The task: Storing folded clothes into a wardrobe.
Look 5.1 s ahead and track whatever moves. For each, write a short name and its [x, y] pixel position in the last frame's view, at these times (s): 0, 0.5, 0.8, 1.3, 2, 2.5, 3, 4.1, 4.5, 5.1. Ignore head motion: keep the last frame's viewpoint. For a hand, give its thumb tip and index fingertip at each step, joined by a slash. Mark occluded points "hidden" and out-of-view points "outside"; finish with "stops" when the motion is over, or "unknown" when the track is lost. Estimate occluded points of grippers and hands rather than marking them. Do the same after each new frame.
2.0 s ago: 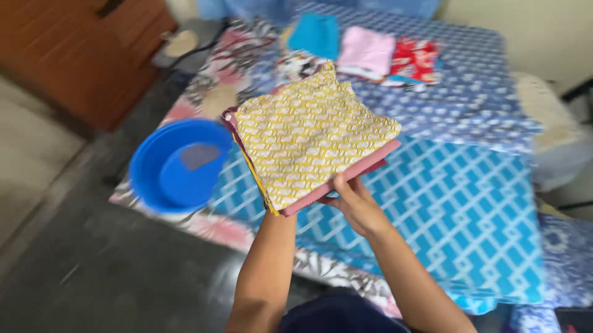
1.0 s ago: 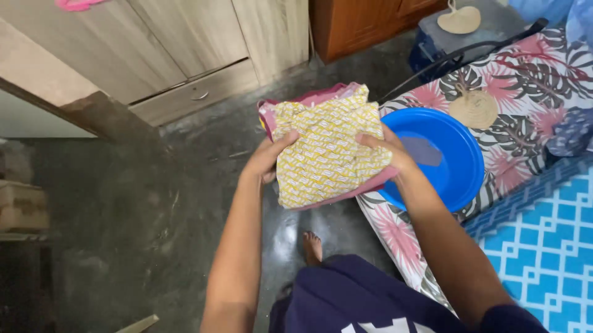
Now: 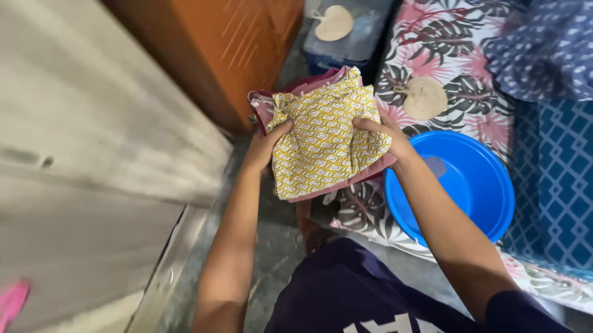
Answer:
yellow and white patterned garment: [324, 139] [347, 75] [366, 66] [408, 59] [422, 84] [408, 88] stops
pink shirt with white print: [352, 179] [349, 45] [374, 44] [419, 51] [433, 79] hidden hidden hidden hidden [423, 70]
maroon shirt with plaid neck lining: [310, 81] [341, 29] [373, 21] [422, 27] [438, 58] hidden hidden hidden hidden hidden
left hand: [289, 122]/[291, 114] [321, 50]/[324, 48] [353, 31]/[355, 31] [400, 33]/[400, 30] [413, 61]/[400, 58] [322, 20]/[324, 27] outside outside outside [387, 36]/[385, 40]
right hand: [358, 120]/[354, 106] [380, 66]/[385, 58] [399, 55]/[396, 59] [435, 54]/[438, 51] [443, 83]/[454, 88] outside outside outside outside [449, 36]/[448, 35]

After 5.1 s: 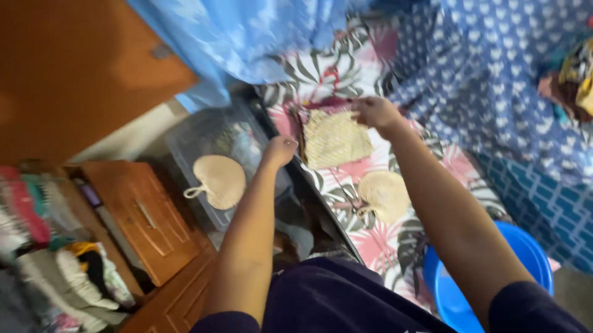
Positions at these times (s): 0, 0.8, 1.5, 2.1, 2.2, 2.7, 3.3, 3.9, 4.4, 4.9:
yellow and white patterned garment: [335, 139] [330, 126] [326, 135] outside outside outside outside outside stops
left hand: [295, 143]/[294, 145] [316, 143]/[304, 165] [255, 186]/[265, 159] outside outside outside outside outside [92, 207]/[105, 190] [285, 143]/[288, 146]
right hand: [355, 109]/[350, 104] [342, 136]/[337, 138] [361, 157]/[327, 142] [38, 283]/[29, 332] outside outside outside outside [100, 179]/[87, 168] [349, 127]/[344, 124]

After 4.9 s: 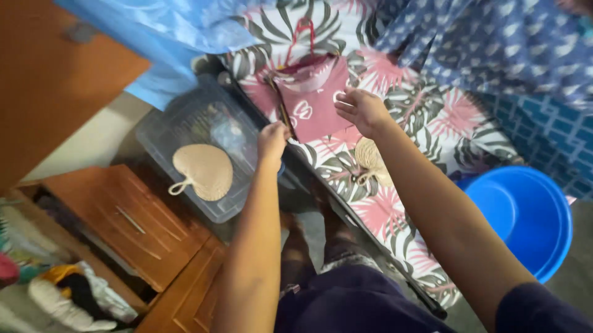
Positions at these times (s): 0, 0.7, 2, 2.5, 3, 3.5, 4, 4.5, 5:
pink shirt with white print: [313, 100] [316, 78] outside outside outside outside outside outside outside
left hand: [280, 121]/[284, 123] [304, 100]/[304, 114] outside outside outside outside outside outside [90, 198]/[111, 178]
right hand: [349, 90]/[342, 88] [338, 92]/[337, 95] outside outside outside outside outside outside [164, 146]/[146, 143]

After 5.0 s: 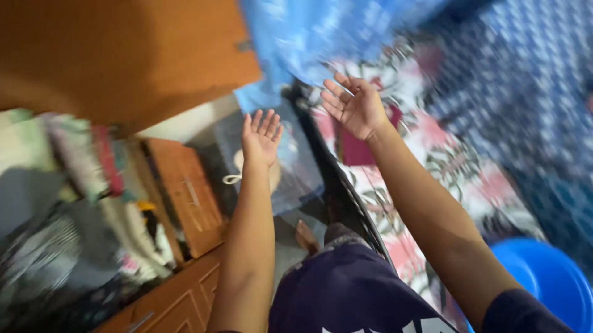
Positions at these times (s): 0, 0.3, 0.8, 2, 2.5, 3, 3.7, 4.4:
maroon shirt with plaid neck lining: [363, 143] [363, 143] [362, 125] [310, 125] [112, 204] outside outside outside
left hand: [247, 115]/[260, 111] [329, 122]/[330, 124] [357, 127]/[341, 135] [236, 126]/[260, 101] outside outside outside outside
right hand: [351, 79]/[336, 76] [411, 111]/[404, 111] [388, 137]/[384, 142] [368, 76]/[334, 86] [37, 183]/[38, 195] outside outside outside

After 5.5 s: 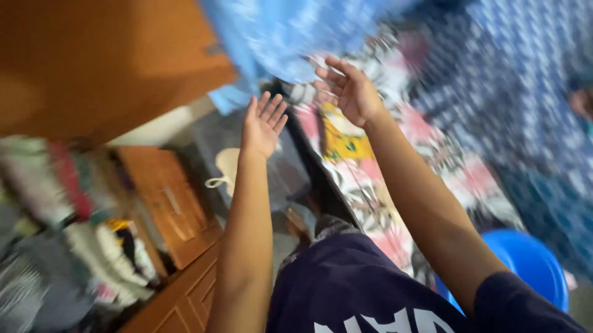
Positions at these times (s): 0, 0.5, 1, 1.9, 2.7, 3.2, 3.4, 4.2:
yellow leaf-print shirt: [345, 134] [345, 134] [344, 128] [308, 103] outside outside outside outside
left hand: [251, 102]/[268, 97] [334, 125]/[335, 131] [341, 121]/[333, 127] [216, 121]/[237, 98] outside outside outside outside
right hand: [345, 65]/[326, 63] [374, 127]/[371, 128] [381, 124]/[380, 126] [363, 63]/[326, 55] outside outside outside [28, 139]/outside

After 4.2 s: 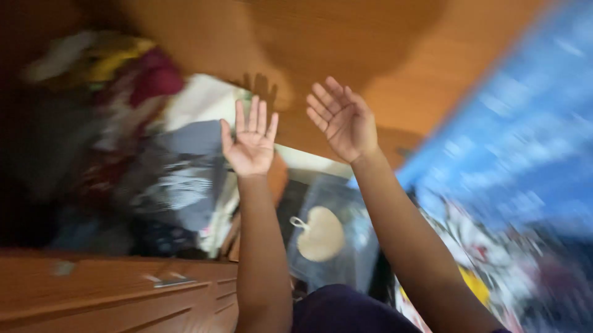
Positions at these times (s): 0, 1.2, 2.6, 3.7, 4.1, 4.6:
plain yellow V-neck shirt: [473, 285] [473, 285] [504, 221] [182, 86] [72, 24] [81, 28]
left hand: [221, 121]/[239, 99] [452, 255]/[443, 259] [471, 184]/[489, 188] [130, 117]/[140, 90] [14, 54]/[25, 33] [73, 42]/[36, 36]
right hand: [347, 89]/[328, 82] [486, 296]/[479, 294] [576, 243]/[564, 224] [206, 46]/[192, 37] outside [158, 2]/outside

